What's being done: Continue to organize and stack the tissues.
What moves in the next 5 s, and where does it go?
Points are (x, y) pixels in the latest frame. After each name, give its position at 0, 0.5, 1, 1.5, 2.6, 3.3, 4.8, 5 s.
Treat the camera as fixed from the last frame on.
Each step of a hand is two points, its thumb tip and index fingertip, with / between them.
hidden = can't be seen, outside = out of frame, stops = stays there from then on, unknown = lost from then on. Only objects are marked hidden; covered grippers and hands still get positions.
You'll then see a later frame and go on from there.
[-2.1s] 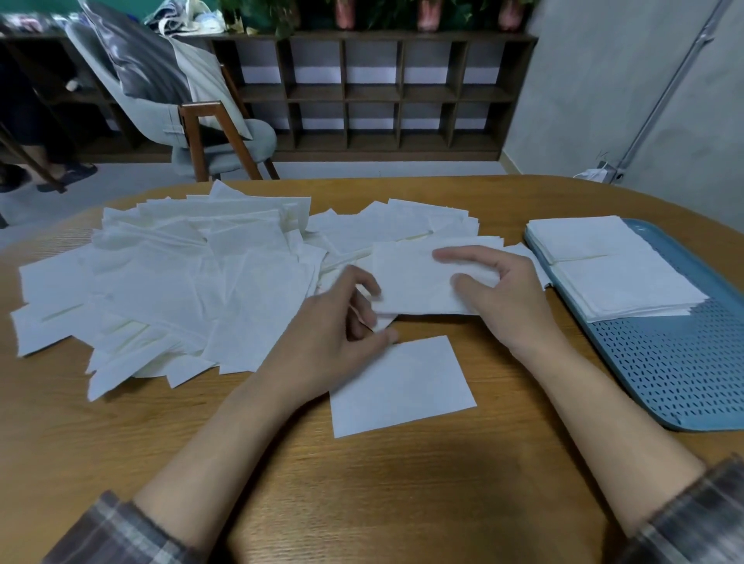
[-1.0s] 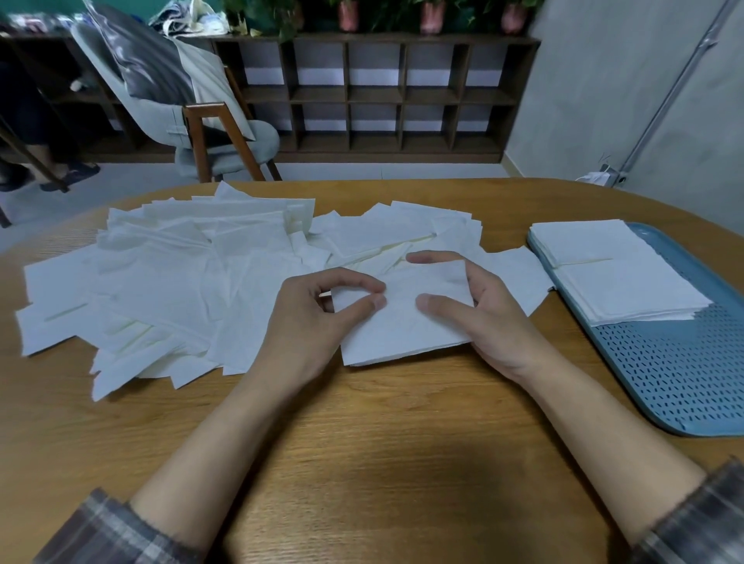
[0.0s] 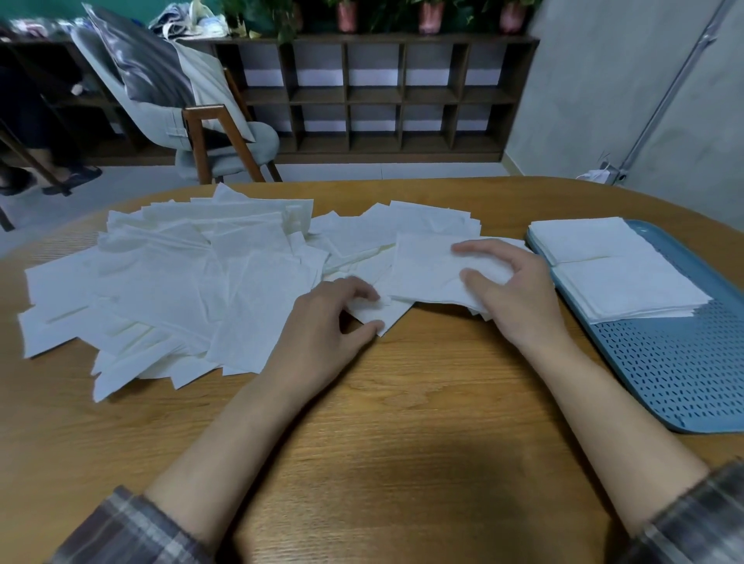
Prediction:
stack of white tissues: (451, 271) (445, 270) (446, 271) (434, 276) (402, 316) (407, 313) (413, 308) (413, 304)
white tissue: (374, 302) (373, 296) (421, 343) (416, 338) (397, 319) hidden hidden hidden
white tissue: hidden hidden hidden hidden (414, 376) (414, 376) (407, 314) (402, 309)
left hand: (378, 323)/(376, 301) (384, 322)/(383, 322) (401, 387)/(390, 371) (406, 362)/(405, 369) (376, 290)/(371, 287) (375, 284)/(374, 271) (379, 297)/(389, 302) (380, 292)/(377, 271)
right hand: (467, 270)/(453, 249) (463, 271)/(450, 247) (466, 271)/(450, 249) (458, 277)/(438, 254) (413, 301)/(409, 249) (421, 289)/(432, 226) (425, 288)/(415, 280) (436, 278)/(429, 274)

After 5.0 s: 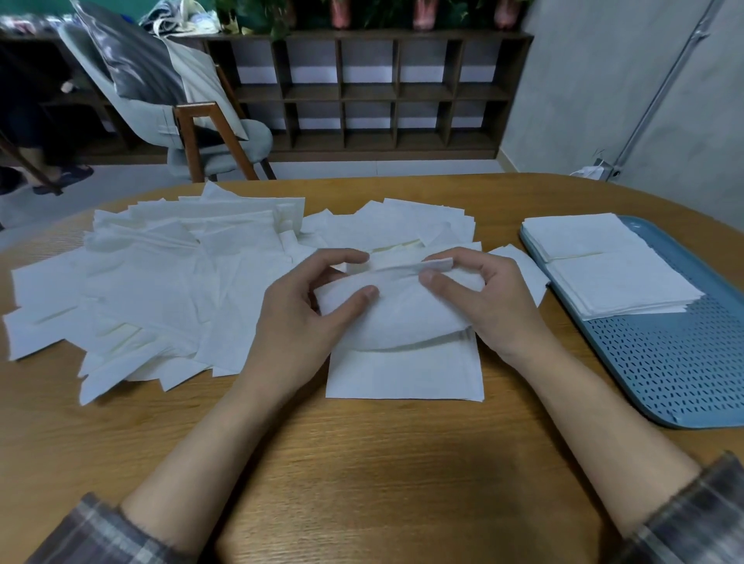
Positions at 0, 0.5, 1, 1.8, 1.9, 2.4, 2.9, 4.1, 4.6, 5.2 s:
stack of white tissues: (405, 301) (394, 306) (400, 298) (414, 284) (413, 284) (409, 300) (401, 292) (400, 301) (423, 280) (411, 283)
white tissue: (405, 371) (405, 371) (405, 371) (421, 358) (420, 356) (402, 318) (394, 297) hidden hidden hidden
white tissue: hidden hidden hidden hidden hidden (412, 369) (412, 369) (412, 369) (412, 369) (423, 352)
left hand: (371, 290)/(367, 268) (365, 286)/(347, 261) (367, 275)/(359, 248) (425, 389)/(423, 379) (420, 378)/(420, 379) (378, 299)/(385, 303) (352, 284)/(356, 272) (372, 282)/(360, 244) (409, 341)/(399, 299) (420, 370)/(424, 371)
right hand: (427, 275)/(420, 272) (404, 293)/(417, 218) (419, 281)/(441, 206) (437, 279)/(423, 259) (438, 279)/(422, 259) (424, 271)/(404, 281) (427, 272)/(417, 262) (418, 281)/(430, 218) (436, 280)/(423, 260) (432, 282)/(420, 262)

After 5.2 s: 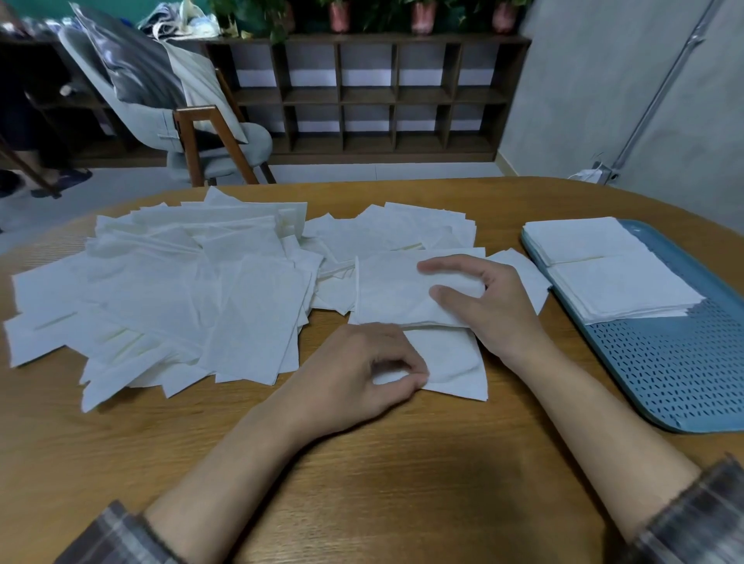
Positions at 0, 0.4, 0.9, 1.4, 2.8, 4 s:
stack of white tissues: (414, 288) (414, 289) (415, 287) (419, 284) (407, 294) (428, 282)
white tissue: (428, 358) (432, 359) (425, 356) (418, 342) (391, 312) (402, 346)
left hand: (424, 376)/(428, 376) (407, 384)/(420, 372) (398, 366)/(413, 365) (392, 341)/(411, 339) (367, 285)/(364, 265) (380, 311)/(383, 298)
right hand: (435, 287)/(423, 267) (436, 290)/(422, 269) (437, 289)/(423, 269) (440, 281)/(425, 266) (425, 285)/(417, 281) (470, 232)/(430, 259)

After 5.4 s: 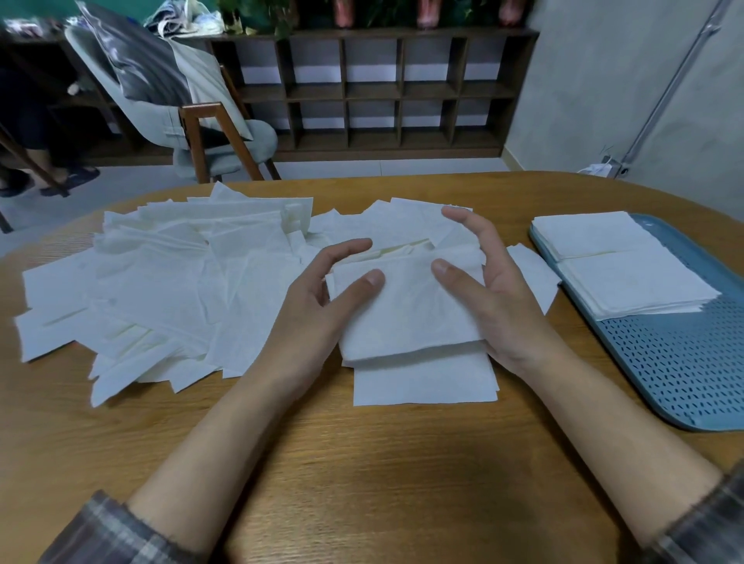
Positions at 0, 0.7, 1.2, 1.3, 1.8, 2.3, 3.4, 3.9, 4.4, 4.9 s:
stack of white tissues: (410, 306) (444, 268) (419, 272) (418, 295) (403, 312) (410, 307) (441, 270) (436, 275) (423, 299) (413, 303)
white tissue: (424, 378) (433, 362) (424, 330) (413, 319) (400, 315) hidden hidden hidden hidden hidden
white tissue: hidden hidden (435, 379) (435, 379) (435, 379) (435, 379) (426, 381) (424, 388) (427, 326) (409, 304)
left hand: (381, 271)/(375, 241) (410, 350)/(407, 312) (388, 303)/(394, 311) (373, 286)/(381, 292) (379, 286)/(369, 269) (366, 275)/(355, 259) (418, 373)/(418, 341) (402, 353)/(405, 358) (384, 297)/(389, 298) (371, 283)/(362, 268)
right hand: (435, 260)/(444, 209) (464, 264)/(450, 243) (465, 240)/(429, 265) (450, 248)/(423, 278) (419, 283)/(414, 233) (429, 272)/(431, 214) (468, 263)/(452, 245) (461, 268)/(444, 253) (457, 248)/(423, 273) (436, 276)/(422, 265)

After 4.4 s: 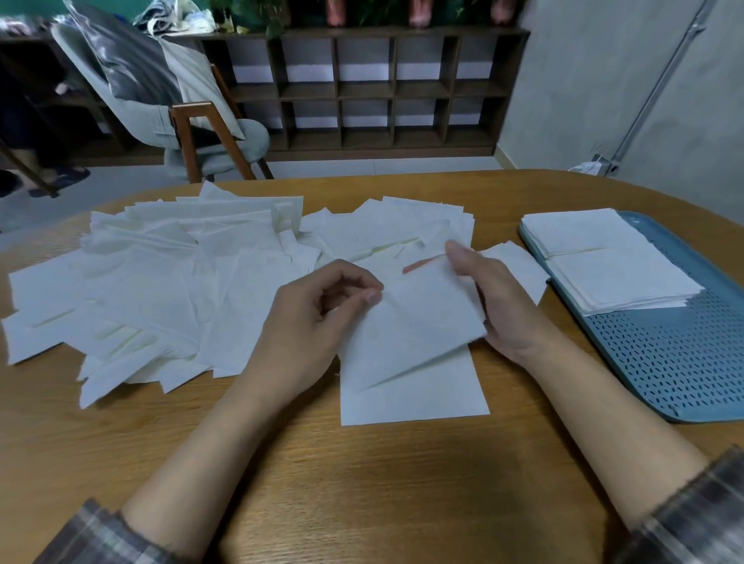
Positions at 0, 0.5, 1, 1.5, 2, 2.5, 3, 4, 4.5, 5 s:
stack of white tissues: (413, 297) (402, 301) (399, 309) (401, 299) (425, 273) (418, 277) (415, 278) (405, 305) (400, 310) (404, 303)
white tissue: (413, 322) (395, 301) hidden hidden hidden hidden hidden hidden hidden hidden
white tissue: (418, 391) (418, 391) (418, 391) (418, 391) (418, 391) (416, 381) (414, 383) (399, 294) (397, 298) hidden
left hand: (374, 295)/(378, 296) (361, 281)/(352, 266) (369, 289)/(358, 272) (378, 276)/(361, 242) (392, 324)/(376, 281) (403, 359)/(399, 357) (397, 352)/(401, 350) (361, 293)/(372, 284) (364, 292)/(372, 284) (372, 291)/(375, 283)
right hand: (445, 245)/(412, 271) (425, 274)/(412, 263) (417, 274)/(411, 234) (422, 267)/(433, 206) (442, 269)/(429, 244) (437, 273)/(424, 248) (434, 276)/(422, 252) (418, 283)/(413, 238) (410, 287)/(408, 230) (417, 261)/(428, 209)

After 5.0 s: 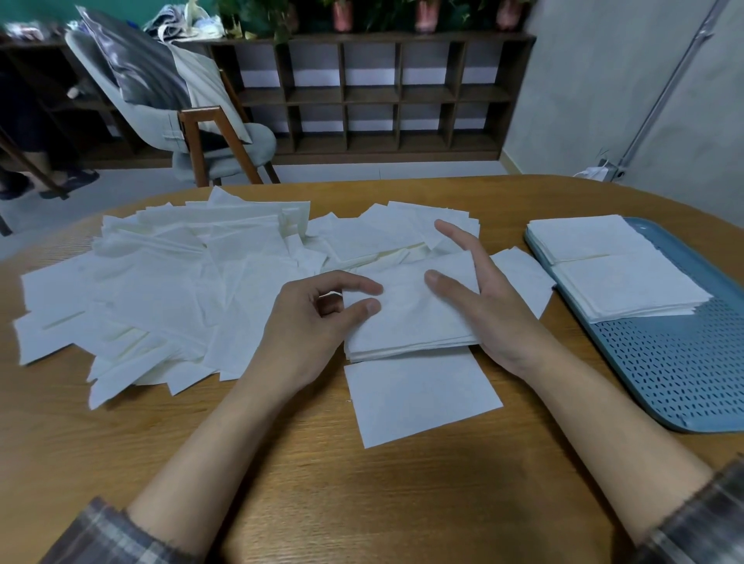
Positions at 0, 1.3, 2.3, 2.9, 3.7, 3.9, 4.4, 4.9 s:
stack of white tissues: (410, 308) (396, 296) (426, 283) (406, 305) (406, 304) (406, 306) (404, 309) (404, 321)
white tissue: (421, 394) (421, 394) (418, 385) (385, 314) (403, 300) hidden hidden hidden
left hand: (378, 296)/(381, 289) (373, 291)/(354, 238) (411, 364)/(407, 353) (376, 294)/(363, 265) (362, 285)/(374, 281) (361, 290)/(375, 287) (381, 274)/(371, 249) (389, 313)/(377, 269)
right hand: (423, 267)/(434, 215) (417, 293)/(445, 214) (440, 283)/(434, 247) (421, 289)/(410, 270) (424, 288)/(417, 245) (421, 291)/(415, 248) (417, 297)/(436, 218) (411, 292)/(440, 231)

